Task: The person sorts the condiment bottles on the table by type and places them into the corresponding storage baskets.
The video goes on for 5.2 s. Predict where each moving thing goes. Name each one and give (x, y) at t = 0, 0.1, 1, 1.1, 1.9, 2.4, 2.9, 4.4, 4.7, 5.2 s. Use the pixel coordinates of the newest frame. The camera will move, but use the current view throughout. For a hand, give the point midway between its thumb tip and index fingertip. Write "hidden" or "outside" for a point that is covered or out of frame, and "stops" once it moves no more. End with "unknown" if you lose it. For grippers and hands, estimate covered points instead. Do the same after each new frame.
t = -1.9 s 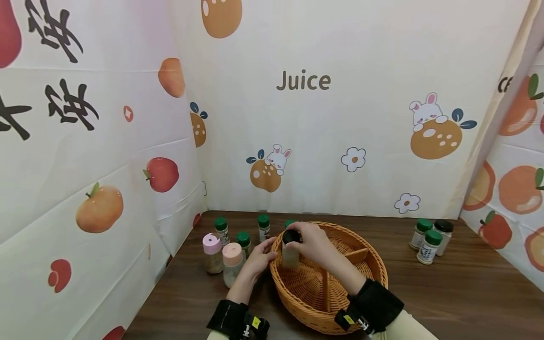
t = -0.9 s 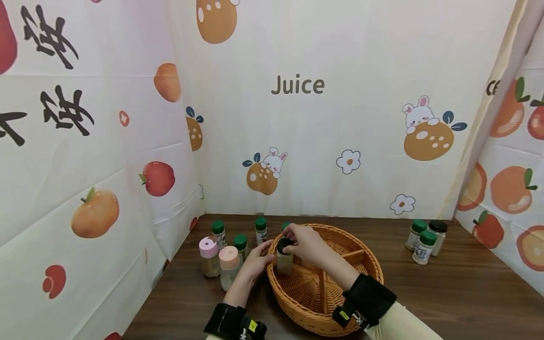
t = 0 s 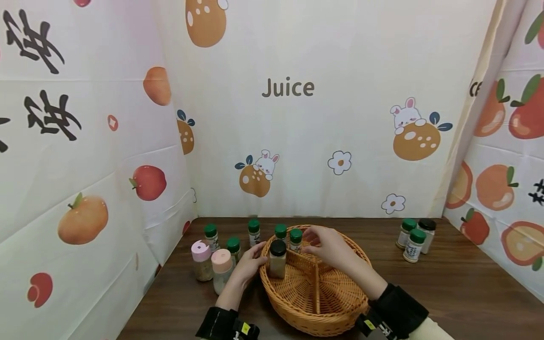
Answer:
green-capped spice bottle: (414, 246) (414, 246) (414, 246) (414, 246) (414, 246) (414, 246) (414, 246) (402, 240) (392, 233) (373, 229)
right hand: (303, 246) (307, 246) (344, 254) (346, 254) (377, 259) (406, 254) (429, 240) (408, 229) (396, 223) (378, 217)

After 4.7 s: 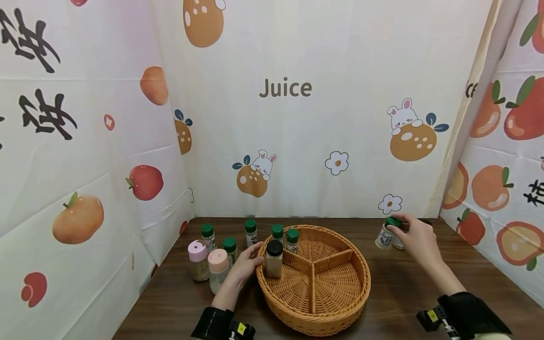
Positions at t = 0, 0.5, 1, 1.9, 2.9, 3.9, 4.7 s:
green-capped spice bottle: (388, 233) (368, 229) (346, 229) (316, 241) (303, 246) stops
right hand: (392, 223) (374, 218) (349, 218) (315, 232) (301, 241) (302, 242) (319, 242)

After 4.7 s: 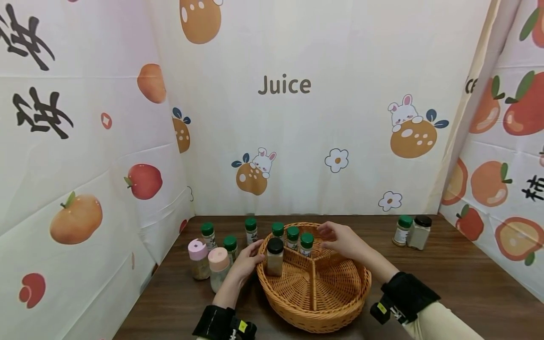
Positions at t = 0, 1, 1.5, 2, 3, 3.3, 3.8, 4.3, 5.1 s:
green-capped spice bottle: (402, 230) (402, 230) (402, 230) (403, 228) (400, 230) (399, 231) (382, 221) (353, 222) (325, 238)
right hand: (320, 240) (372, 230) (392, 223) (404, 220) (407, 226) (405, 224) (384, 213) (356, 212) (324, 230)

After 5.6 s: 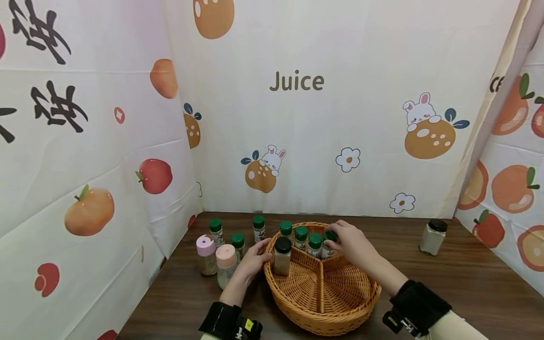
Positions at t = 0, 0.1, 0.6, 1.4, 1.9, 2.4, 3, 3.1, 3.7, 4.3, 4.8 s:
black-capped jar of pale spice: (433, 237) (433, 237) (433, 237) (433, 237) (433, 237) (433, 237) (442, 230) (441, 229) (439, 229) (440, 235) (442, 239)
right hand: (326, 240) (327, 242) (332, 239) (371, 231) (402, 227) (423, 226) (437, 225) stops

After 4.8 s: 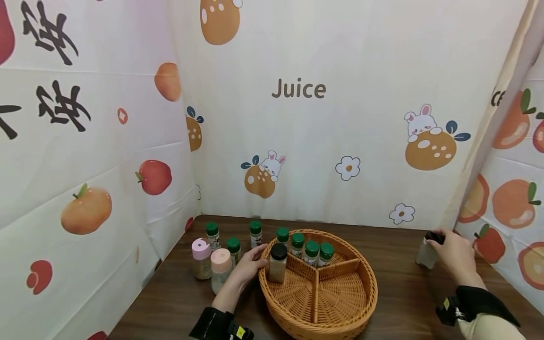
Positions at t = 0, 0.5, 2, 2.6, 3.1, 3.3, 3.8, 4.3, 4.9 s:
black-capped jar of pale spice: (429, 250) (417, 245) (342, 249) (307, 266) (298, 267) (295, 268) (286, 265) (286, 265) (284, 269)
right hand: (436, 239) (422, 234) (351, 237) (314, 254) (303, 255) (299, 255) (289, 253) (289, 257) (288, 247)

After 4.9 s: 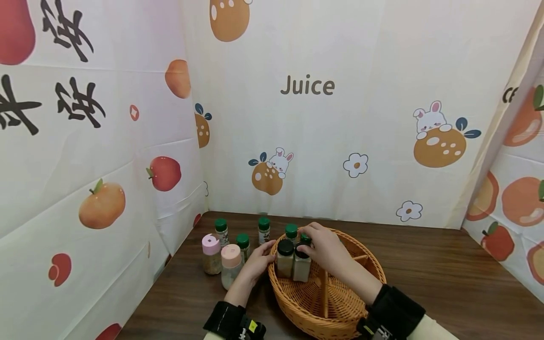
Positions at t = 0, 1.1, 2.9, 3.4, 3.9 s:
black-capped jar of pale spice: (302, 263) (293, 270) stops
peach-capped clear shaker: (231, 266) (231, 266) (233, 264) (245, 242) (289, 242)
right hand: (297, 243) (245, 236) (223, 250) (240, 223) (285, 225)

